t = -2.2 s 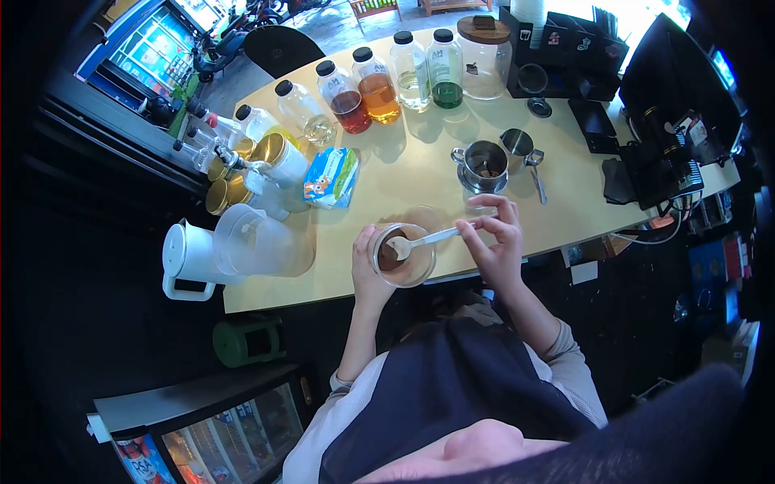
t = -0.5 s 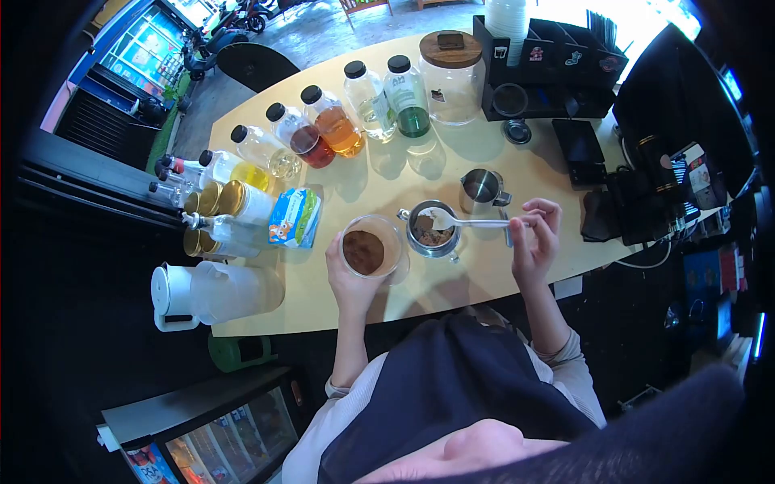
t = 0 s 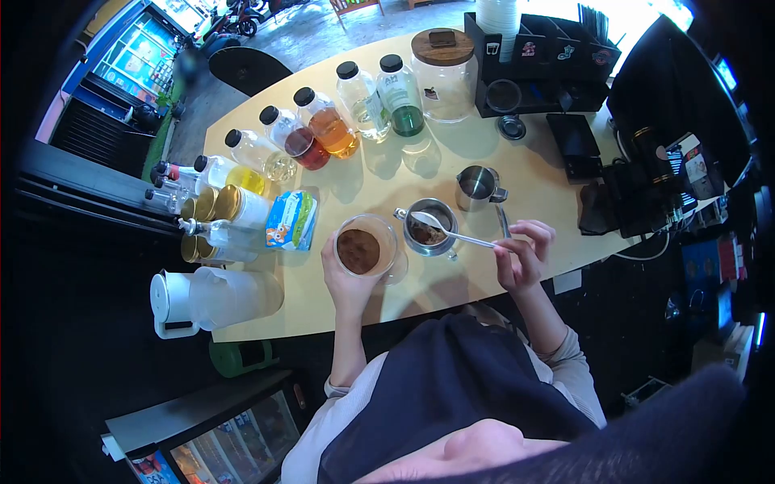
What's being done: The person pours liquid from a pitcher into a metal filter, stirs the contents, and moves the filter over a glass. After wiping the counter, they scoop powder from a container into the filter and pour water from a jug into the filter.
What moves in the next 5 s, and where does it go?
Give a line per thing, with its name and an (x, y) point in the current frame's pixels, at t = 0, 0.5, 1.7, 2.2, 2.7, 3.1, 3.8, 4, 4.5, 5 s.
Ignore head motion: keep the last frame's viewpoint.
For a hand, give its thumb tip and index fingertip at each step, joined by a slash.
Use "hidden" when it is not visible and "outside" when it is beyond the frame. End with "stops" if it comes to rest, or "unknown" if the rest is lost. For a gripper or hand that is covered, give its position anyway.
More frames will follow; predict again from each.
clear plastic powder container: (363, 247) (360, 281) (329, 300) (339, 284) (340, 288) (338, 291) (339, 296) (333, 294) (332, 268) (332, 241)
white plastic spoon: (453, 234) (365, 293) hidden hidden hidden hidden hidden hidden hidden hidden
round translucent plastic lid: (396, 266) hidden (326, 287) (323, 288) (320, 295) (318, 301) (312, 315) (312, 308) (321, 268) (329, 235)
left hand: (389, 257)/(341, 229) (377, 285)/(333, 257) (359, 307)/(320, 267) (365, 302)/(338, 262) (367, 301)/(338, 264) (365, 294)/(337, 260) (361, 305)/(339, 262) (362, 302)/(339, 261) (364, 283)/(340, 255) (361, 254)/(342, 233)
right hand: (494, 246)/(501, 244) (387, 299)/(395, 281) (314, 318)/(298, 279) (322, 317)/(302, 296) (327, 322)/(304, 300) (321, 316)/(307, 295) (318, 317)/(283, 299) (321, 319)/(299, 295) (308, 299)/(299, 268) (346, 285)/(314, 262)

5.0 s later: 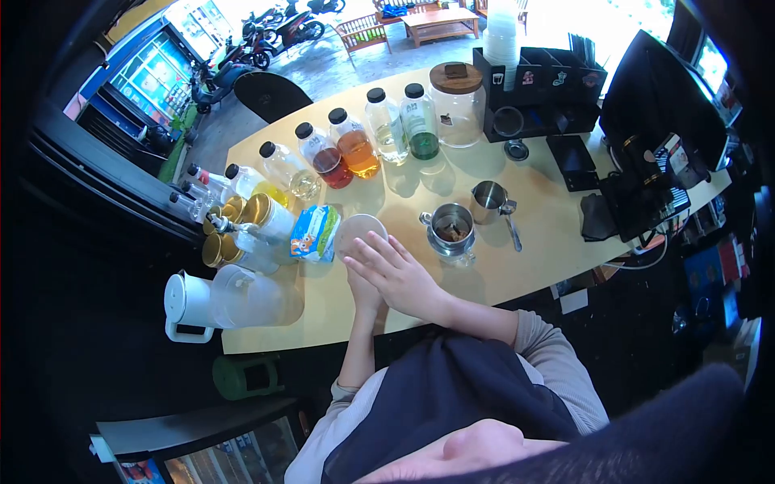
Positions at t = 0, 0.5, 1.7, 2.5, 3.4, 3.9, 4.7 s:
clear plastic powder container: (361, 244) (355, 221) (346, 193) stops
round translucent plastic lid: (360, 236) (347, 207) (332, 174) stops
small steel pitcher: (489, 201) (489, 201) (495, 201) (499, 273) (343, 311) (334, 302) (335, 293)
left hand: (388, 257)/(370, 238) (386, 230)/(351, 216) (378, 243)/(371, 234) (404, 273)/(429, 263) (319, 303)/(338, 291) (289, 321)/(309, 317) (242, 307)/(241, 299)
right hand: (377, 278)/(350, 253) (417, 290)/(405, 283) (510, 202)/(503, 212) (517, 248)/(526, 266) (361, 320)/(361, 325) (350, 311)/(349, 317) (350, 316)/(356, 305)

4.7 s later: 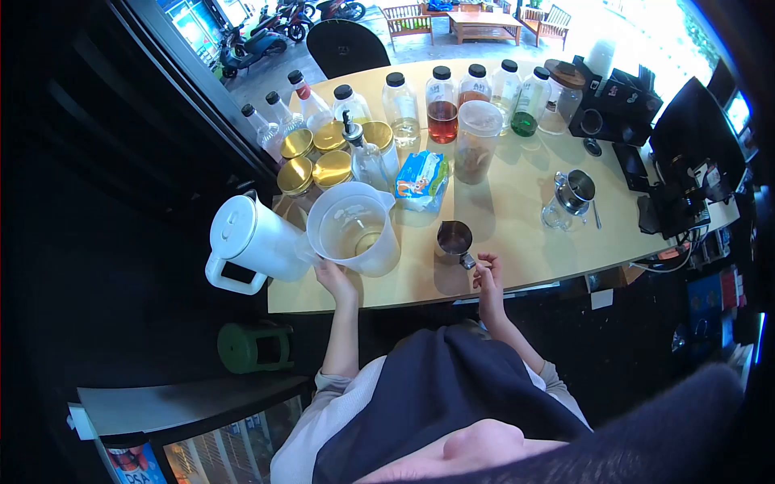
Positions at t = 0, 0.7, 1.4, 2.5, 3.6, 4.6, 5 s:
translucent plastic measuring jug: (354, 230) (364, 234) (396, 241) (405, 236) (403, 235) (408, 237) (410, 239)
left hand: (327, 248)/(322, 239) (313, 242)/(316, 237) (324, 228)/(328, 251) (342, 216)/(339, 239) (339, 214)/(338, 233) (339, 216)/(338, 238) (338, 217)/(337, 241)
right hand: (477, 264)/(481, 254) (373, 287)/(404, 230) (388, 280)/(390, 254) (395, 273)/(398, 245) (392, 275)/(409, 238) (394, 279)/(410, 240) (395, 281)/(410, 241)

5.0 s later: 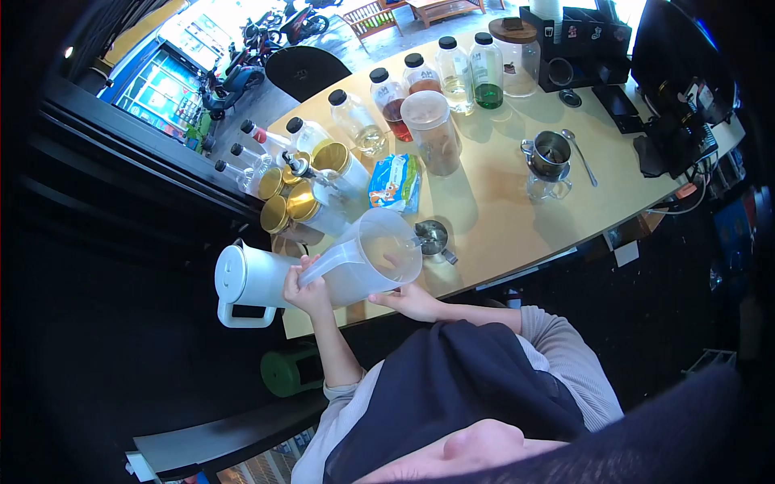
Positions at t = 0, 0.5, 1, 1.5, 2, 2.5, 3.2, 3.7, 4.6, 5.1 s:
translucent plastic measuring jug: (368, 257) (368, 259) (369, 259) (370, 258) (369, 257) (368, 258) (366, 257) (365, 258) (361, 254) (343, 252)
left hand: (304, 250)/(310, 270) (304, 253)/(310, 274) (304, 254)/(311, 273) (307, 252)/(309, 275) (305, 254)/(308, 277) (303, 253)/(307, 276) (300, 253)/(304, 277) (299, 254)/(302, 277) (296, 257)/(308, 272) (312, 256)/(307, 252)

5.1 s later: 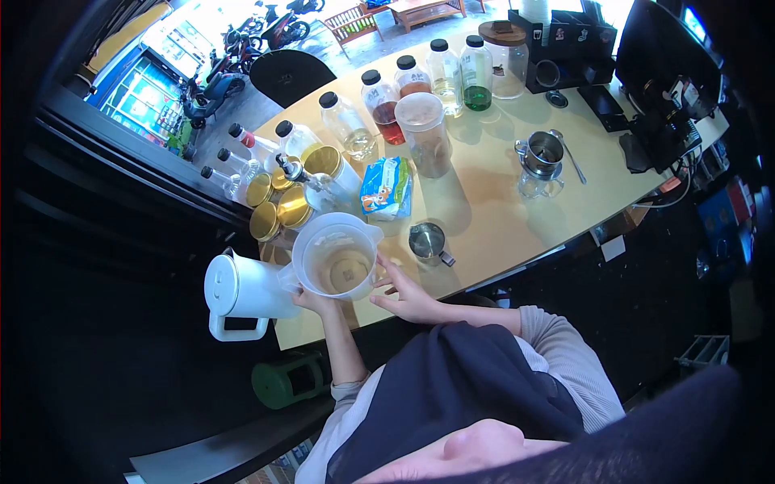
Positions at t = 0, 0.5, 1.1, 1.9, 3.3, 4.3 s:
small steel pitcher: (427, 242) (427, 242) (427, 242) (453, 239) (584, 203) (585, 139)
translucent plastic measuring jug: (338, 258) (319, 262) (326, 266) stops
left hand: (305, 264)/(300, 259) (307, 288)/(294, 288) (384, 257)/(398, 236) (424, 226)/(448, 218) (521, 214)/(533, 206) (502, 136)/(513, 132)
right hand: (374, 297)/(378, 248) (380, 307)/(367, 270) (445, 258)/(446, 260) (473, 247)/(477, 263) (596, 203)/(599, 214) (598, 132)/(608, 145)

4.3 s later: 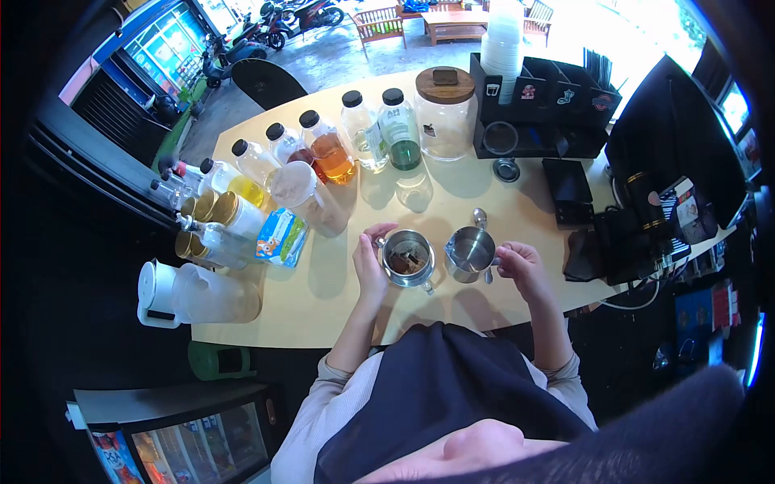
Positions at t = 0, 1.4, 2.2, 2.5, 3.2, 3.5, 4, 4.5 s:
small steel pitcher: (470, 252) (454, 241) (453, 239) (453, 238) (448, 230) stops
left hand: (357, 231)/(387, 221) (364, 225)/(397, 229) stops
right hand: (499, 243)/(508, 262) (480, 226)/(488, 241) (481, 226)/(488, 239) (480, 224)/(490, 238) (474, 214)/(486, 229) (471, 208)/(484, 223) (467, 205)/(482, 220) (469, 209)/(489, 224)

